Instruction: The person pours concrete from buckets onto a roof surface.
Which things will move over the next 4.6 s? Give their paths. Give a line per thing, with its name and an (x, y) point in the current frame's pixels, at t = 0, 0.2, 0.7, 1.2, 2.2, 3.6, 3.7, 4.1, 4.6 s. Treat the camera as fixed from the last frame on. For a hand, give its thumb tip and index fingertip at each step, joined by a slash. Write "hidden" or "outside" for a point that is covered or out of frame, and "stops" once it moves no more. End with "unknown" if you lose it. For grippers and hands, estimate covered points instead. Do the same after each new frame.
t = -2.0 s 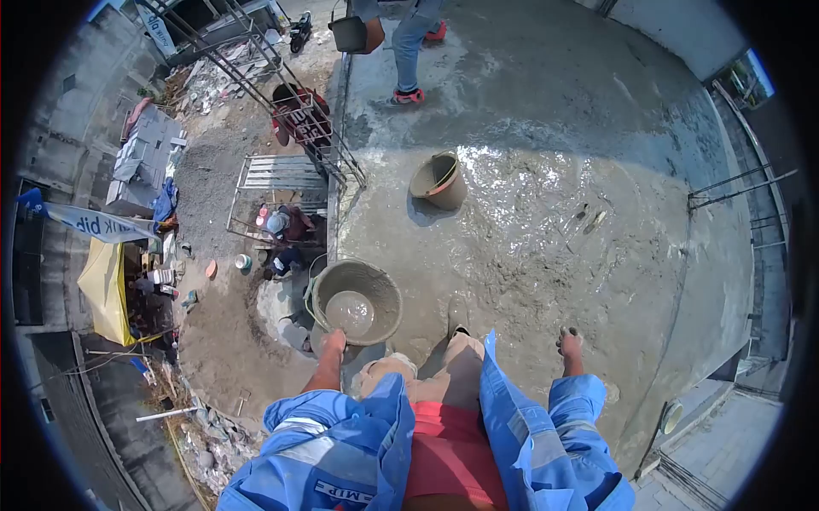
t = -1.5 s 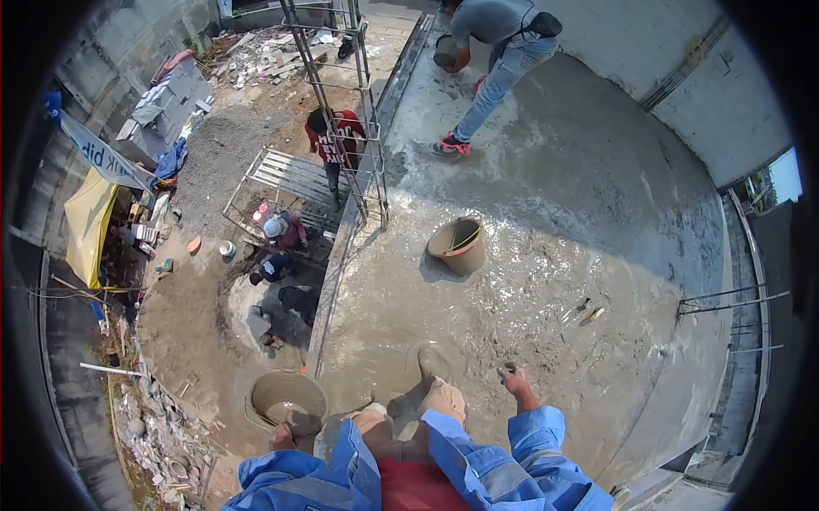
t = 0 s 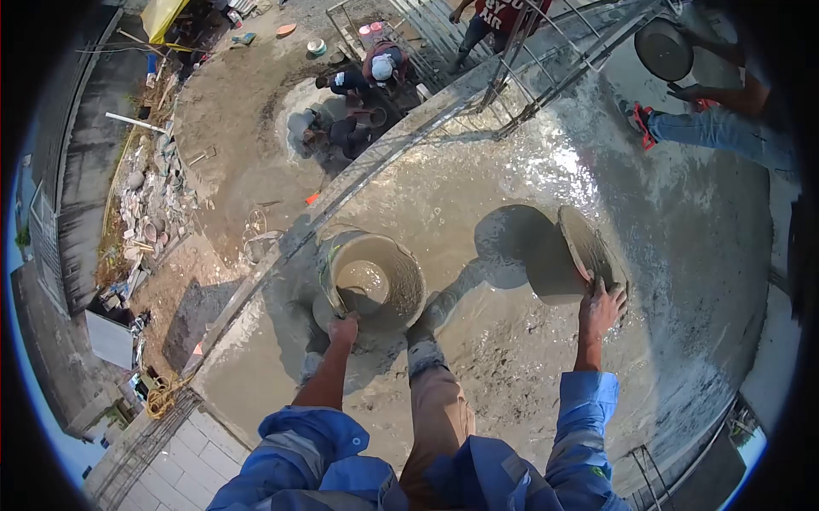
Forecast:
cement-coated bucket with yellow handle: (371, 284) (362, 287) (327, 299) (319, 299) (344, 307) (306, 316) (302, 314) (304, 318) (295, 316)
cement-coated bucket with orange rim: (573, 258) (544, 276) (397, 283) (371, 291) (355, 303) (374, 299) (369, 294) (370, 298) (358, 295)
gray bucket with wire handle: hidden hidden (552, 241) (552, 241) (552, 241) (410, 291) (409, 286) (405, 287) (399, 288)
left hand: (355, 315)/(347, 322) (353, 317)/(342, 325) (347, 324)/(326, 321) (310, 329)/(318, 328) (322, 332)/(308, 319) (353, 327)/(344, 321) (350, 326)/(340, 316) (331, 328)/(332, 320) (320, 310)/(312, 307)
right hand: (592, 281)/(602, 273) (544, 286)/(559, 282) (357, 327)/(365, 321) (310, 331)/(324, 327) (484, 274)/(511, 272) (319, 334)/(333, 326) (314, 329)/(329, 323) (315, 324)/(327, 319) (312, 330)/(331, 322)

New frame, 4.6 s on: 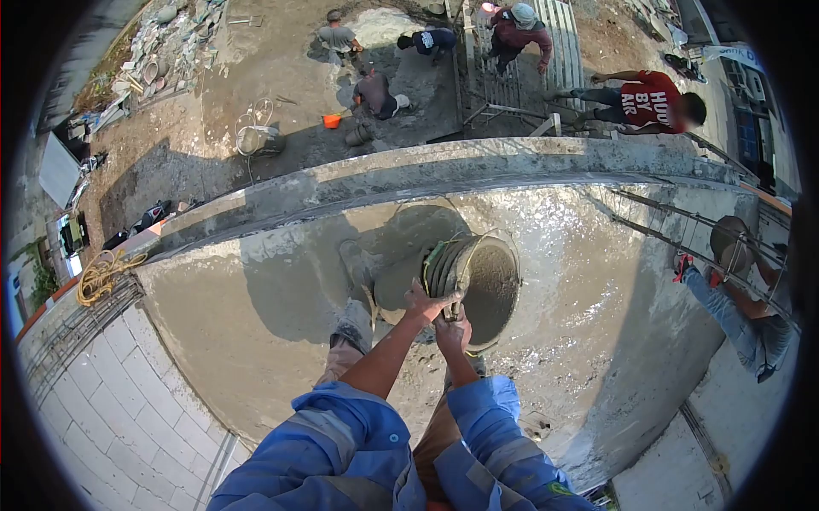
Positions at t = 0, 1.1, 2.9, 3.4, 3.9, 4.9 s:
cement-coated bucket with yellow handle: (402, 282) (456, 285) (427, 284) (414, 292) (413, 295) (154, 189)
cement-coated bucket with orange rim: (443, 276) hidden hidden (459, 282) (470, 289) (173, 165)
gray bucket with wire handle: (484, 289) (454, 282) (455, 274) (466, 282) (484, 287) (234, 138)
gray bucket with wire handle: hidden (635, 332) (563, 310) (511, 294) (510, 293) (197, 136)
left hand: (456, 295)/(418, 278) (441, 293)/(411, 275) (444, 303)/(427, 289) (466, 309)/(421, 292) (452, 300)/(432, 293) (181, 189)/(171, 180)
right hand: (433, 311)/(449, 308) (545, 325)/(564, 320) (536, 329)/(547, 317) (480, 300)/(490, 294) (473, 307)/(496, 303) (174, 178)/(192, 144)

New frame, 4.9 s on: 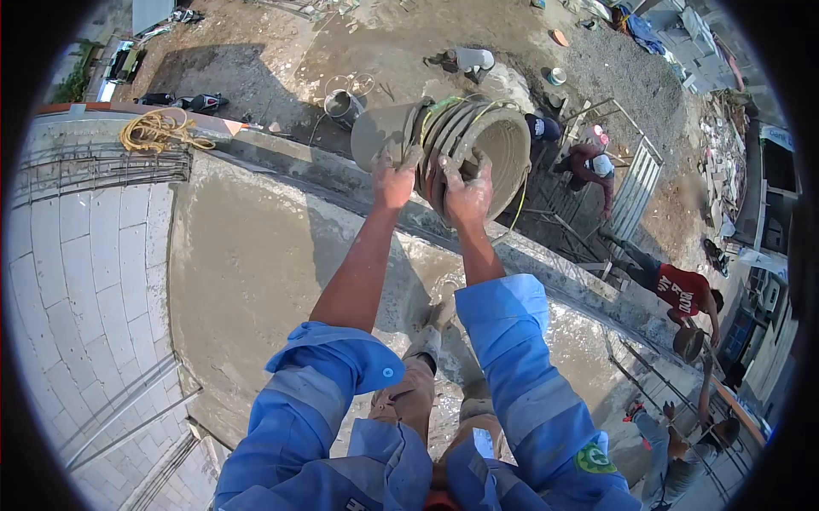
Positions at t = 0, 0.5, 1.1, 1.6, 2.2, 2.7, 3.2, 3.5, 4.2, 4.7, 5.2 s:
left hand: (407, 163)/(403, 146) (354, 311)/(335, 309) (425, 290)/(410, 275) (455, 408)/(438, 397) (542, 352)/(536, 345) (606, 398)/(600, 396) (603, 418)/(597, 411) (591, 417)/(584, 412) (580, 447)/(575, 444) (558, 481)/(557, 471) (558, 454)/(555, 445)
right hand: (445, 167)/(478, 157) (521, 331)/(528, 339) (553, 358)/(555, 348) (564, 471)/(558, 472) (530, 502)/(521, 500) (478, 510)/(465, 508) outside/(426, 506) (445, 509)/(434, 505) outside outside/(406, 510) outside

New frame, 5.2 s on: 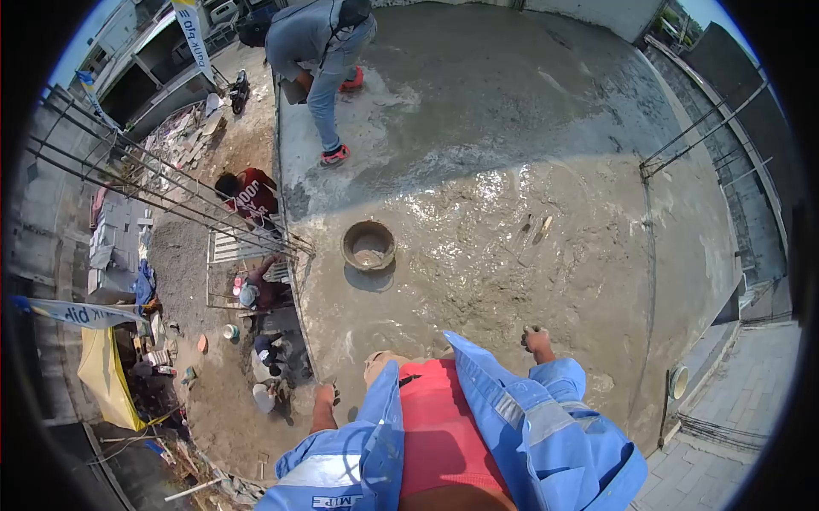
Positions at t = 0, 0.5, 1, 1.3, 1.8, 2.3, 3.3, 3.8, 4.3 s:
cement-stained orange bucket: (369, 247) (369, 247) (369, 247) (369, 247) (369, 247) (369, 247) (375, 252) (364, 261) (353, 319)
dark gray cement-coated bucket: hidden hidden hidden hidden hidden (317, 218) (309, 246) (306, 232) (325, 303)
left hand: (333, 377)/(334, 381) (295, 367)/(296, 365) (296, 362)/(298, 363) (292, 358)/(294, 354) (302, 356)/(297, 354) (316, 333)/(313, 332) (383, 270)/(387, 270) (380, 273)/(373, 283) (362, 313)/(357, 323)
right hand: (522, 327)/(523, 329) (476, 317)/(477, 319) (479, 338)/(482, 340) (474, 334)/(476, 335) (467, 270)/(474, 265) (460, 241)/(465, 239) (328, 219)/(327, 213) (339, 199)/(343, 196) (369, 291)/(370, 285)

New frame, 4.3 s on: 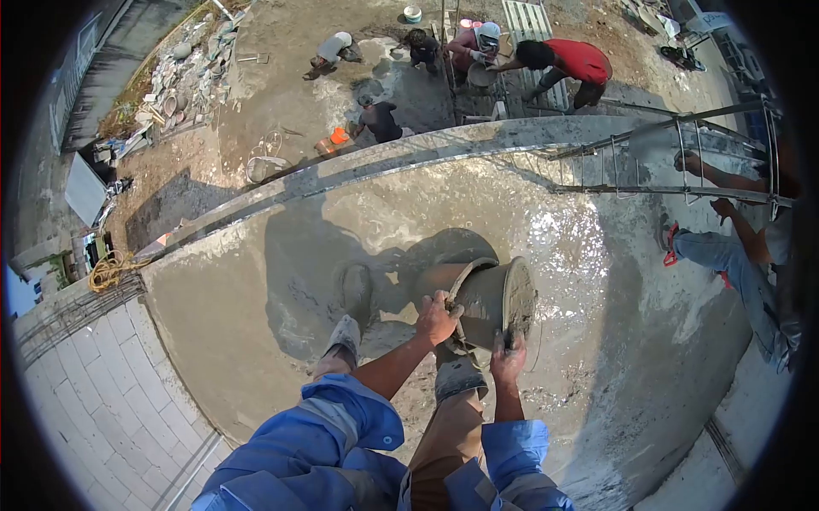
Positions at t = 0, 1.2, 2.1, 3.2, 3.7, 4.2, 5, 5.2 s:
cement-stained orange bucket: (450, 294) (232, 260) (222, 268) (232, 267) (263, 264) (360, 264) (441, 279) (424, 274)
dark gray cement-coated bucket: (496, 305) (230, 262) (241, 270) (256, 273) (285, 269) (367, 272) (426, 281) (424, 282)
gray cement-coated bucket: hidden hidden hidden hidden hidden (591, 270) (598, 298) (569, 300)
left hand: (460, 311)/(442, 296) (287, 279)/(266, 263) (256, 290)/(238, 284) (263, 288)/(243, 274) (284, 285)/(264, 271) (340, 279)/(316, 259) (393, 288)/(364, 259) (391, 290)/(363, 268)
right hand: (497, 338)/(505, 338) (400, 341)/(413, 340) (403, 341)/(417, 338) (406, 342)/(418, 340) (419, 347)/(428, 345) (534, 329)/(560, 328) (569, 312)/(573, 310) (566, 318)/(576, 318)

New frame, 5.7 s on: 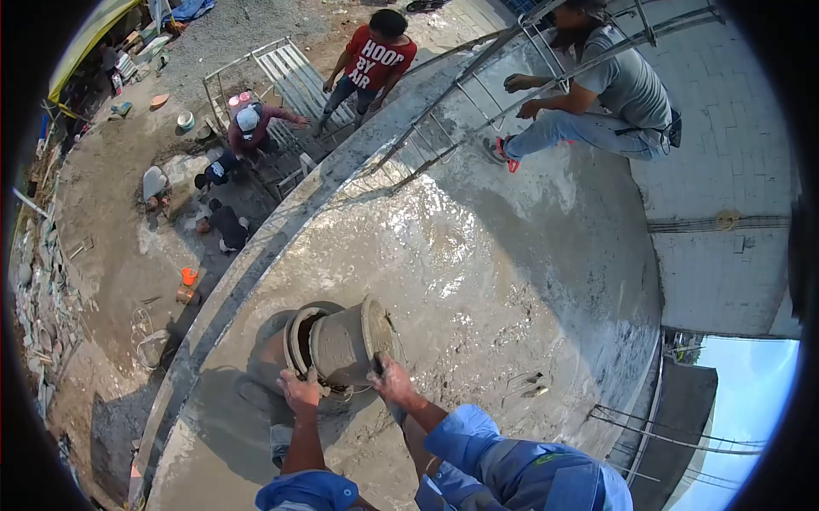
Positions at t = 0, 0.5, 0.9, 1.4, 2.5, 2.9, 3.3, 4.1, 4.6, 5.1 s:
cement-stained orange bucket: (292, 347) (259, 371) (256, 381) (264, 375) (198, 389) (97, 394) (86, 388) hidden hidden hidden
gray cement-coated bucket: (352, 342) (290, 380) (277, 385) (274, 372) (194, 385) (95, 388) (84, 379) hidden hidden hidden
left hand: (314, 368)/(290, 374) (270, 393)/(257, 387) (272, 392)/(259, 392) (272, 384)/(243, 377) (198, 414)/(188, 412) (100, 414)/(100, 419) (92, 402)/(87, 415) (200, 434)/(187, 437) (166, 453)/(158, 452) (165, 462)/(162, 457)
right hand: (370, 376)/(379, 358) (268, 407)/(274, 397) (264, 418)/(270, 403) (284, 415)/(283, 405) (341, 382)/(349, 377) (246, 424)/(249, 413) (267, 409)/(273, 402) (297, 407)/(304, 400) (280, 422)/(293, 407) (383, 444)/(398, 427)

